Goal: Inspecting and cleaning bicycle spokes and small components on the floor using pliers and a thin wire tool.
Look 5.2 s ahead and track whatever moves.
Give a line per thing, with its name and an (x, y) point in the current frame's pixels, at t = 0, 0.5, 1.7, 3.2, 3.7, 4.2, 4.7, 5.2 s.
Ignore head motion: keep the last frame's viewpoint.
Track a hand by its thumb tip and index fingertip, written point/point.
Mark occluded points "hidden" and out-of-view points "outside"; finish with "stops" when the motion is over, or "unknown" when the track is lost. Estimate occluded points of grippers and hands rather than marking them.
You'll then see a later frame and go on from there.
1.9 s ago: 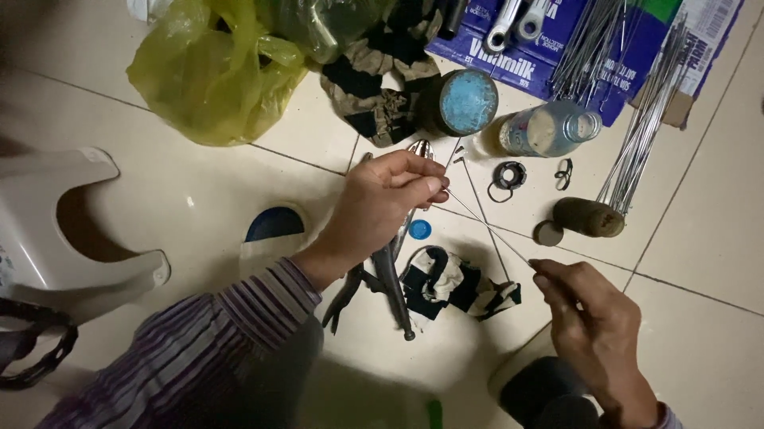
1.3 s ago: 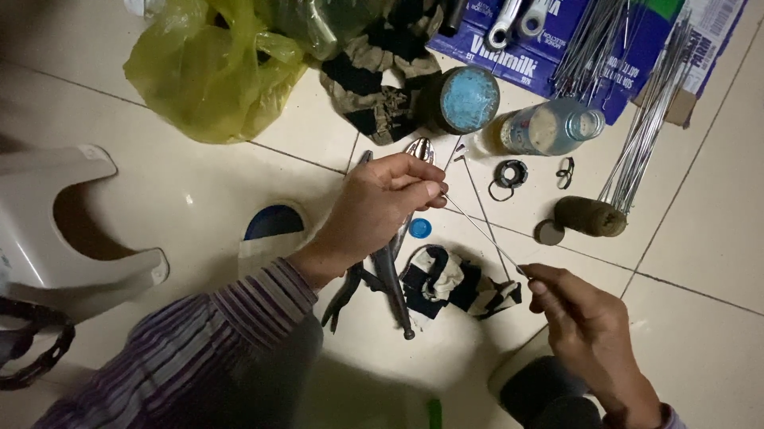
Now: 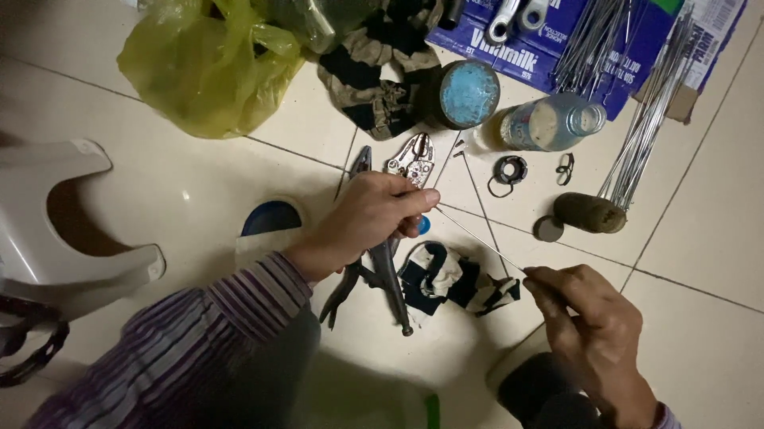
thin metal bicycle spoke: (485, 243) (477, 259) (494, 241) stops
left hand: (432, 197)/(427, 220) (425, 209)/(439, 201) (375, 165)/(377, 159) (345, 119)/(339, 112) (373, 142)/(373, 131) (351, 103)/(346, 94) (340, 104)/(343, 87) (375, 134)/(370, 108)
right hand: (534, 295)/(527, 274) (516, 295)/(494, 292) (528, 293)/(516, 285) (530, 292)/(518, 287) (534, 292)/(521, 288) (533, 293)/(521, 290) (532, 292)/(523, 294) (529, 292)/(518, 289)

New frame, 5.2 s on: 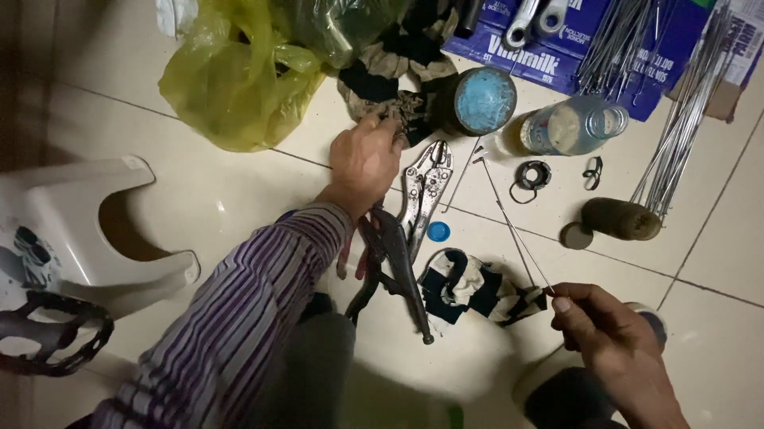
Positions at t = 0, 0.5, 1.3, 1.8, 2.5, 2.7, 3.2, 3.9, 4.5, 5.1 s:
thin metal bicycle spoke: (525, 248) (520, 253) (516, 256) (515, 261) (509, 266) (509, 267) (503, 270) (506, 270) (502, 270) (498, 272)
left hand: (399, 145)/(394, 121) (395, 144)/(392, 140) (453, 216)/(466, 216) (456, 226)/(467, 229) (453, 236)/(463, 237) (450, 238)/(459, 235) (449, 243)/(461, 241) (452, 245)/(466, 232) (453, 249)/(462, 236) (450, 248)/(459, 234)
right hand: (560, 304)/(548, 300) (552, 309)/(543, 302) (565, 309)/(559, 295) (558, 309)/(552, 293) (553, 310)/(548, 295) (555, 313)/(549, 298) (566, 311)/(549, 294) (550, 310)/(547, 288) (557, 307)/(546, 296) (545, 313)/(534, 292)

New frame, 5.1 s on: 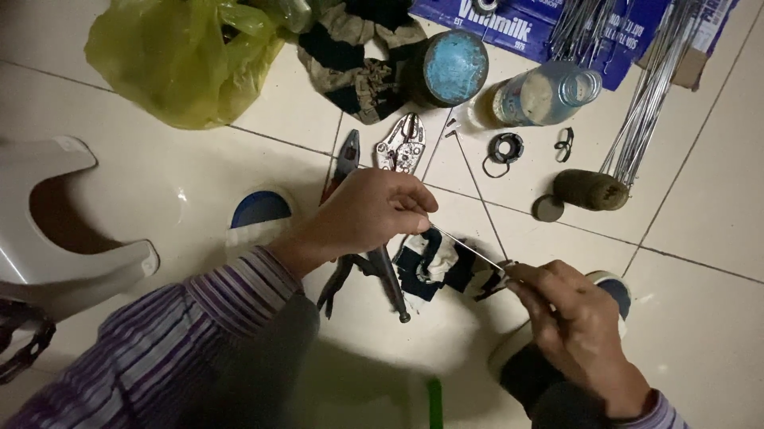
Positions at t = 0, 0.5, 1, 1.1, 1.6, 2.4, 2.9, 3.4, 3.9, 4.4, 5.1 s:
left hand: (422, 227)/(431, 212) (426, 229)/(435, 226) (418, 233)/(432, 225) (427, 227)/(430, 232) (417, 228)/(426, 226) (423, 230)/(426, 234) (421, 235)/(429, 235) (423, 232)/(429, 232) (423, 229)/(428, 228) (425, 224)/(429, 218) (419, 227)/(433, 208)
right hand: (518, 289)/(507, 268) (521, 291)/(509, 267) (512, 297)/(495, 280) (514, 296)/(497, 274) (513, 294)/(494, 281) (525, 294)/(505, 274) (513, 299)/(492, 285) (502, 297)/(480, 289) (506, 302)/(485, 301) (508, 304)/(481, 296) (505, 299)/(492, 292)

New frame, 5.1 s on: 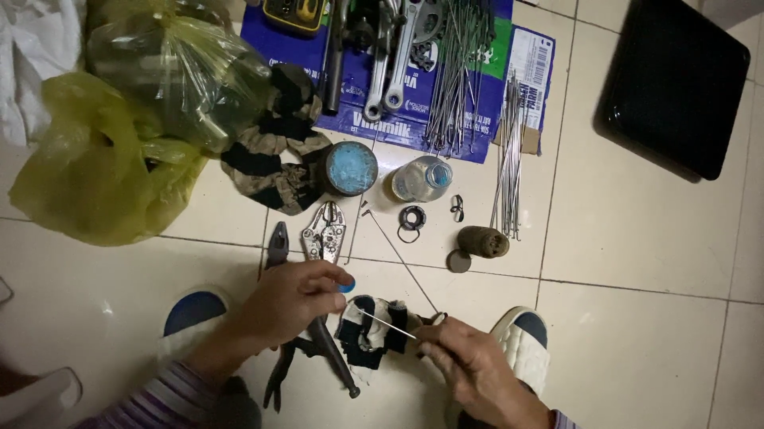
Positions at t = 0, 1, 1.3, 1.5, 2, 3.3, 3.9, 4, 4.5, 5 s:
thin metal bicycle spoke: (392, 327) (523, 232) hidden hidden hidden hidden hidden hidden hidden hidden
thin metal bicycle spoke: (403, 262) hidden hidden hidden (410, 270) (435, 292) (439, 270) (433, 272) (407, 275) (402, 291)
left hand: (339, 305)/(350, 285) (328, 303)/(333, 293) (326, 298)/(321, 286) (324, 307)/(317, 294) (329, 308)/(323, 295) (256, 198)/(255, 188) (288, 216)/(277, 198) (289, 215)/(276, 196) (324, 267)/(332, 257) (335, 283)/(343, 269)
right hand: (424, 352)/(412, 349) (517, 171)/(502, 169) (474, 140)/(477, 136) (479, 100)/(485, 92) (425, 319)/(431, 305) (434, 334)/(431, 321) (452, 322)/(448, 308) (449, 322)/(443, 306) (444, 321)/(431, 303) (441, 330)/(432, 313)

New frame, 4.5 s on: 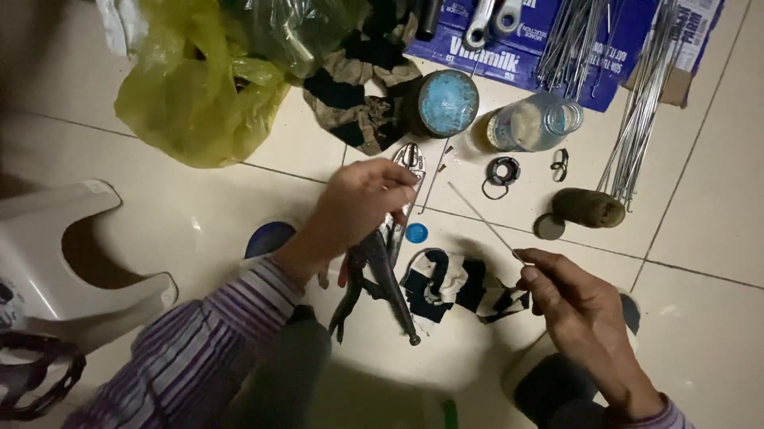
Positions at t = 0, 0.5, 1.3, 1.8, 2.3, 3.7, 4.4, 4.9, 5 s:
thin metal bicycle spoke: (487, 224) (479, 240) (474, 261) (472, 264) (468, 260) (467, 269) (455, 271) (463, 278) (457, 271)
left hand: (407, 198)/(417, 189) (418, 216)/(428, 203) (419, 244)/(429, 238) (418, 247)/(429, 227) (416, 238)/(423, 239) (415, 243)/(421, 248) (416, 246)/(406, 265) (415, 245)/(412, 257) (416, 240)/(404, 265)
right hand: (529, 279)/(516, 257) (524, 287)/(517, 267) (534, 298)/(515, 278) (522, 300)/(505, 282) (513, 298)/(500, 277) (512, 306)/(492, 289) (512, 314)/(489, 286) (504, 314)/(486, 294) (518, 312)/(496, 285)

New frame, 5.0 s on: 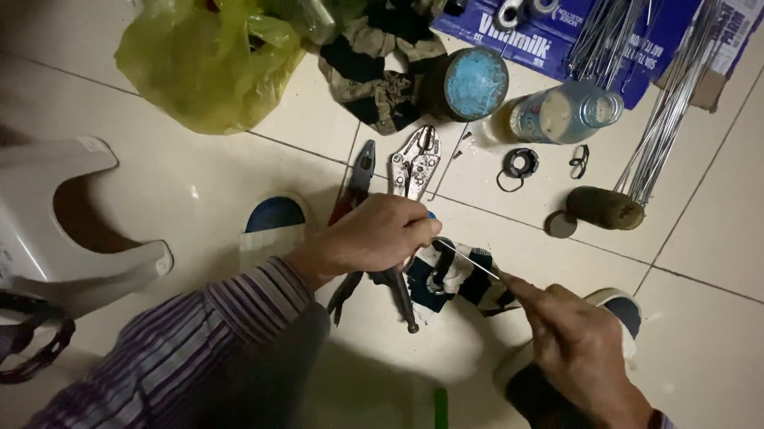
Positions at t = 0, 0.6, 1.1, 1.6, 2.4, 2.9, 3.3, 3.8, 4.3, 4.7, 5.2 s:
thin metal bicycle spoke: (472, 262) (471, 271) (472, 265) (469, 264) (470, 261) (475, 265) (477, 264) (476, 265) (483, 265) (490, 260) (489, 264)
left hand: (432, 228)/(417, 253) (432, 229)/(416, 258) (429, 238)/(429, 240) (430, 231)/(417, 254) (431, 231)/(421, 253) (435, 220)/(429, 238) (436, 227)/(432, 239) (437, 228)/(423, 253) (428, 210)/(410, 239) (374, 125)/(373, 113) (369, 124)/(366, 99)
right hand: (530, 308)/(510, 280) (510, 309)/(493, 291) (513, 310)/(497, 291) (516, 309)/(501, 283) (523, 312)/(504, 283) (511, 307)/(492, 291) (514, 307)/(501, 283) (515, 305)/(504, 298) (516, 302)/(518, 296) stops

